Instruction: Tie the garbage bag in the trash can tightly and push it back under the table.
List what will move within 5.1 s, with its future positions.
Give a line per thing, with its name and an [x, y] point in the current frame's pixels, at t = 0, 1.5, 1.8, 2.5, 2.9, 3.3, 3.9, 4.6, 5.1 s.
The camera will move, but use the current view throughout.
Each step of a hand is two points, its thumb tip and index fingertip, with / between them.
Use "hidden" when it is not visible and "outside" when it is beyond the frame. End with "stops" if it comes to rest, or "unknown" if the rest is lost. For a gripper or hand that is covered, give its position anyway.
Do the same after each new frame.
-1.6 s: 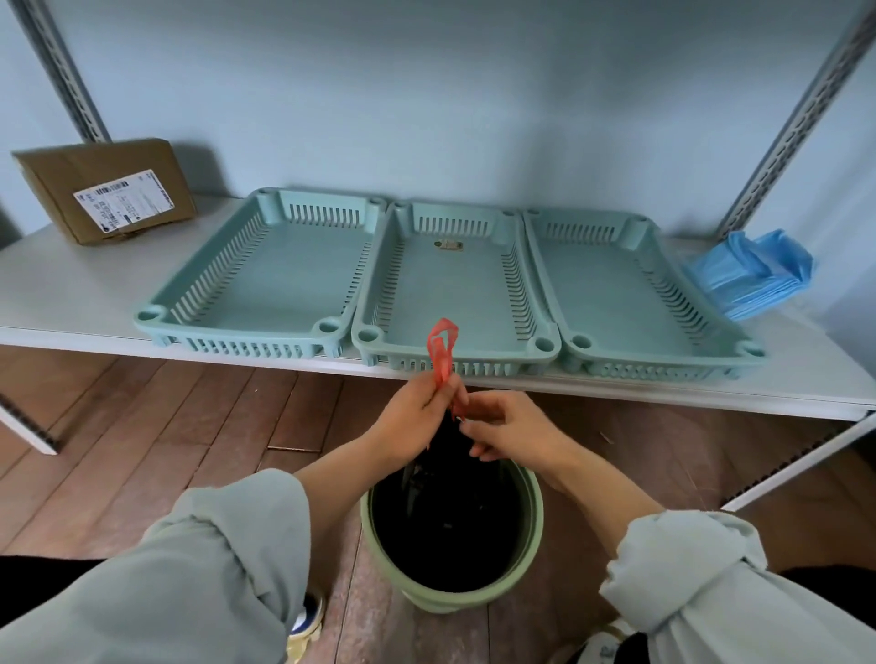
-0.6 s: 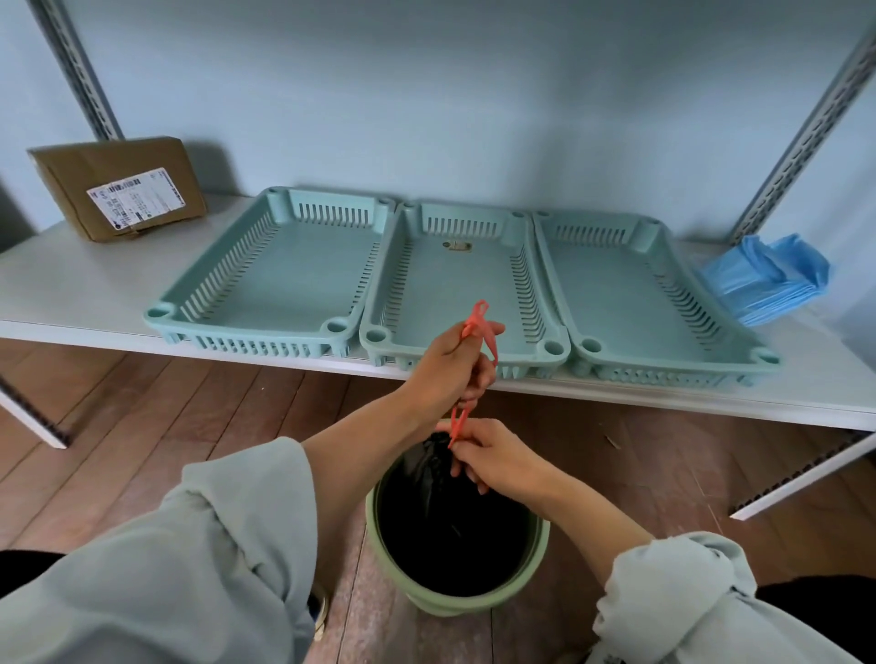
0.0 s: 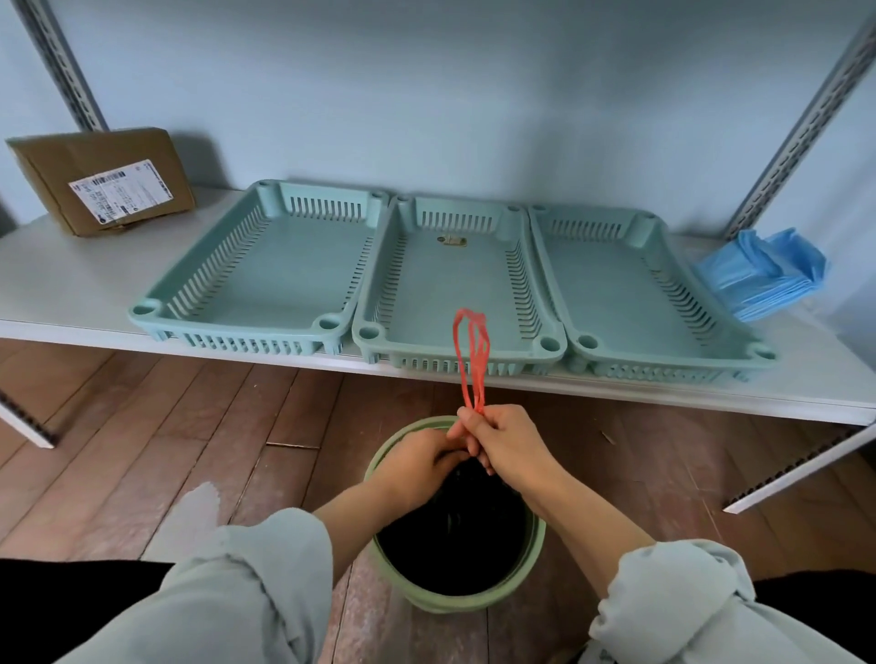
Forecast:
left hand: [469, 449]/[477, 454] [457, 373]/[431, 355] [477, 390]/[483, 401] [483, 451]/[481, 455] [471, 397]/[487, 414] [414, 381]/[428, 391] [484, 418]/[489, 434] [436, 387]/[452, 393] [463, 429]/[466, 408]
right hand: [460, 408]/[448, 438] [480, 407]/[464, 429] [476, 406]/[462, 437] [495, 457]/[488, 442] [476, 417]/[490, 418] [509, 442]/[505, 438] [460, 387]/[457, 383] [439, 471]/[452, 468] [457, 428]/[446, 449]

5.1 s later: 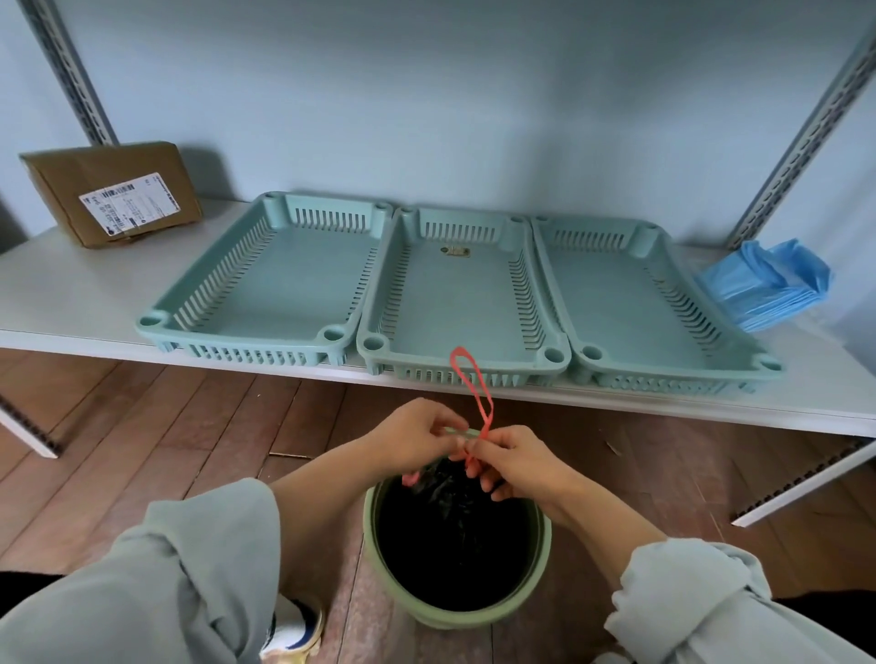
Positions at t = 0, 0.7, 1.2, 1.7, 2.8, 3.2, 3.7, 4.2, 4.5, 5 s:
black garbage bag with red drawstring: [454, 534] [458, 540] [455, 538] [456, 535] [454, 530] [450, 546] [445, 554] [442, 547] [443, 545] [445, 536]
left hand: [467, 441]/[470, 419] [465, 479]/[480, 457] [467, 455]/[479, 446] [470, 448]/[472, 447] [445, 465]/[462, 439] [400, 509]/[411, 503] [425, 526]/[430, 526] [390, 531]/[408, 519] [406, 483]/[410, 486] [395, 496]/[372, 455]
right hand: [462, 440]/[451, 461] [467, 480]/[464, 470] [472, 451]/[478, 445] [471, 446]/[481, 443] [493, 445]/[490, 448] [452, 483]/[433, 486] [457, 562]/[457, 535] [457, 529]/[449, 490] [439, 489]/[421, 482] [538, 482]/[558, 464]

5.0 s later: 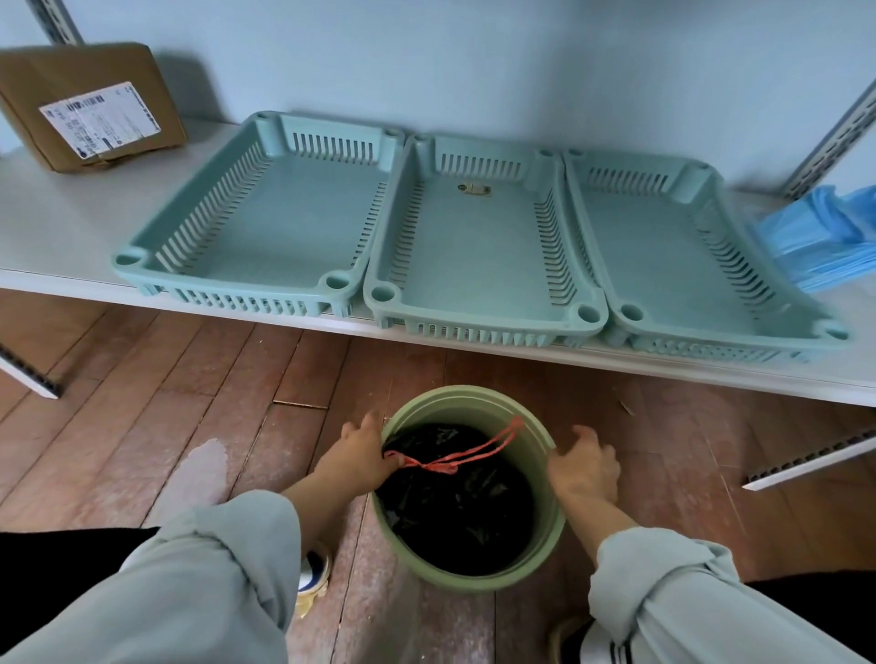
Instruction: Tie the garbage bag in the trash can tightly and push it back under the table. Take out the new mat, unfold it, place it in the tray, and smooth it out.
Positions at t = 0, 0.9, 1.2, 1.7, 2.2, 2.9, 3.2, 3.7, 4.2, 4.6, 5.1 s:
black garbage bag with red drawstring: [456, 500] [429, 385] [415, 378] [453, 378] stops
light green trash can: [468, 489] [431, 395] [417, 391] [475, 367] stops
blue and white absorbent mat: hidden hidden hidden hidden hidden hidden hidden [823, 227] [824, 197] [782, 133] [640, 139]
left hand: [404, 458]/[379, 413] [366, 363]/[352, 375] [358, 385]/[351, 383] [389, 396]/[374, 394] [531, 301]/[530, 323] [690, 221]/[695, 227] [690, 248]/[686, 238] [669, 286]/[669, 253] [677, 278]/[669, 253] [666, 219]/[658, 204] [641, 153]/[605, 148]
right hand: [557, 449]/[579, 430] [480, 403]/[481, 399] [465, 397]/[470, 392] [471, 390]/[478, 394] [592, 339]/[583, 356] [765, 237]/[753, 247] [817, 215]/[800, 215] [845, 232]/[852, 226] [872, 207]/[866, 197] [834, 138]/[826, 132] [660, 153]/[658, 160]

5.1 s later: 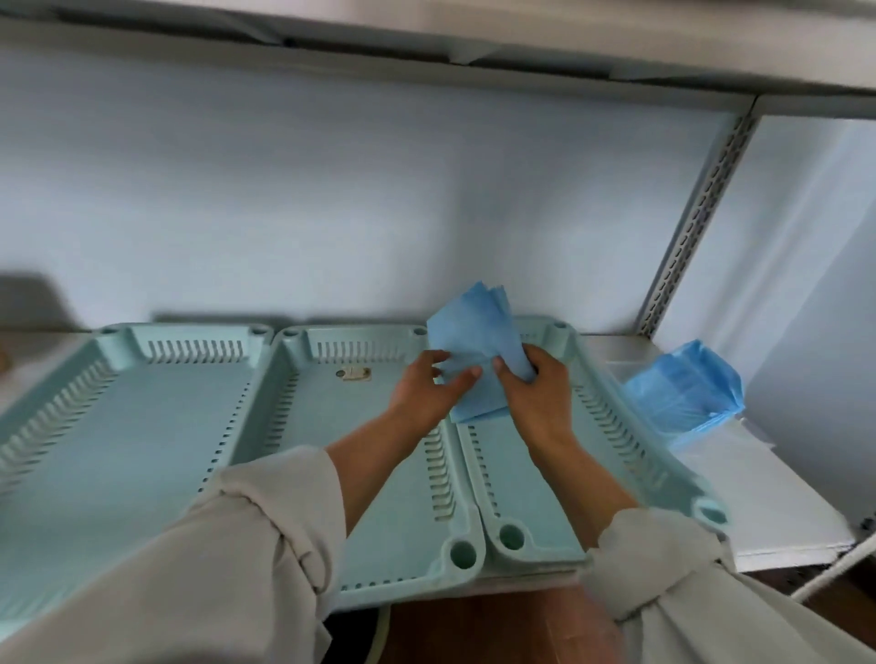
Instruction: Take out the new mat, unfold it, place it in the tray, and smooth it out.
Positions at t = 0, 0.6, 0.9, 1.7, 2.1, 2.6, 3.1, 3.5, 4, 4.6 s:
blue and white absorbent mat: [478, 348] [422, 335] [429, 347] [441, 336] [410, 361] [415, 367] [436, 352] [429, 361] [421, 397] [430, 387]
left hand: [479, 366]/[451, 353] [436, 330]/[450, 340] [417, 327]/[446, 342] [421, 347]/[426, 344] [388, 325]/[404, 342] [413, 347]/[431, 351] [447, 369]/[451, 348] [464, 393]/[462, 370] [409, 352]/[414, 351] [415, 386]/[433, 358]
right hand: [498, 361]/[499, 366] [433, 360]/[437, 333] [446, 363]/[444, 343] [471, 357]/[460, 340] [478, 391]/[475, 361] [407, 365]/[403, 394] [468, 345]/[440, 355] [455, 375]/[436, 372] [430, 404]/[441, 365] [442, 377]/[435, 401]

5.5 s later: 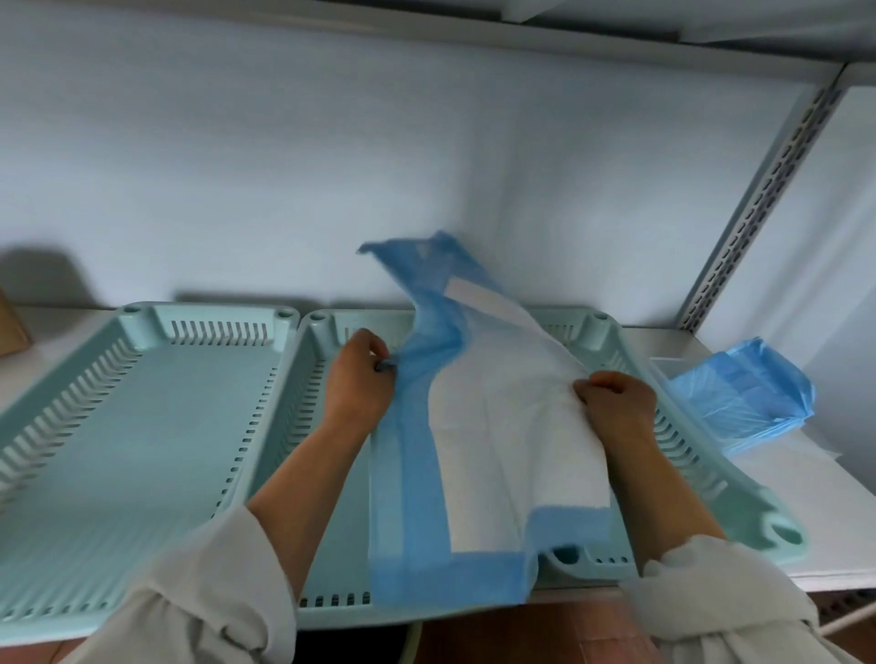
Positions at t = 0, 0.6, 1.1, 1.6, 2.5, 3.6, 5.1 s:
blue and white absorbent mat: [482, 424] [461, 458] [458, 451] [455, 450] [367, 447] [380, 446] [409, 451]
left hand: [381, 365]/[384, 357] [429, 465]/[397, 426] [437, 455]/[423, 441] [422, 439]/[421, 427] [428, 462]/[440, 424] [449, 400]/[446, 383] [401, 480]/[397, 489]
right hand: [575, 384]/[579, 371] [435, 509]/[442, 447] [413, 502]/[443, 436] [428, 508]/[445, 441] [468, 450]/[494, 398] [509, 409]/[521, 381] [431, 560]/[428, 524]

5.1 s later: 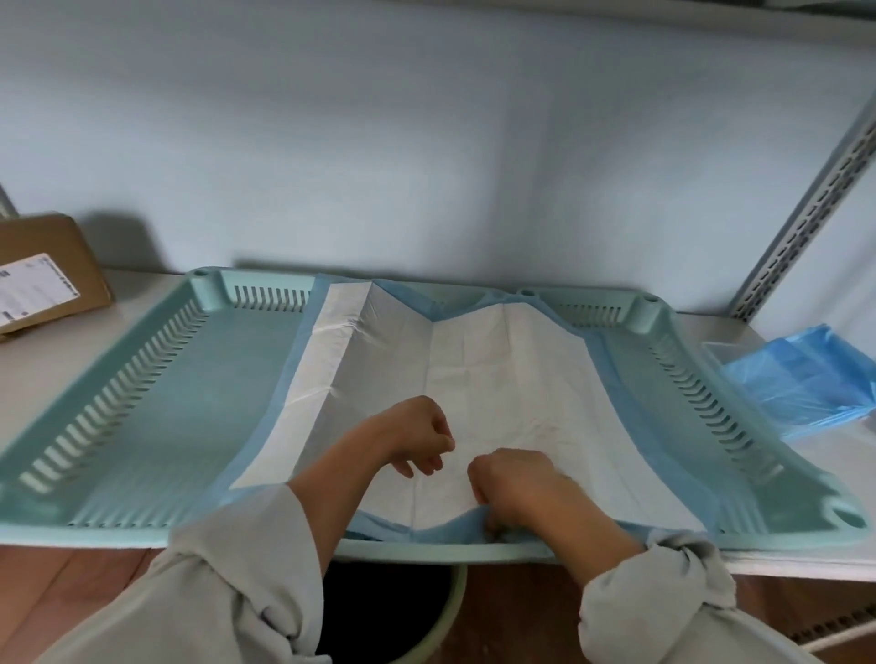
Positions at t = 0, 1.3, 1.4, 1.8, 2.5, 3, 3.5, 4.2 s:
blue and white absorbent mat: [463, 413] [426, 438] [422, 433] [415, 446] [443, 446] [451, 445] [502, 247] [495, 397]
left hand: [456, 439]/[451, 449] [347, 378]/[301, 358] [350, 372]/[310, 351] [361, 392]/[320, 368] [408, 407]/[395, 360] [337, 333]/[350, 332] [375, 281]/[402, 246] [491, 408]/[498, 404]
right hand: [483, 515]/[478, 483] [475, 377]/[477, 337] [473, 374]/[460, 323] [460, 395]/[446, 355] [487, 309]/[495, 321] [543, 376]/[549, 378] [607, 291]/[613, 246] [590, 378]/[591, 374]

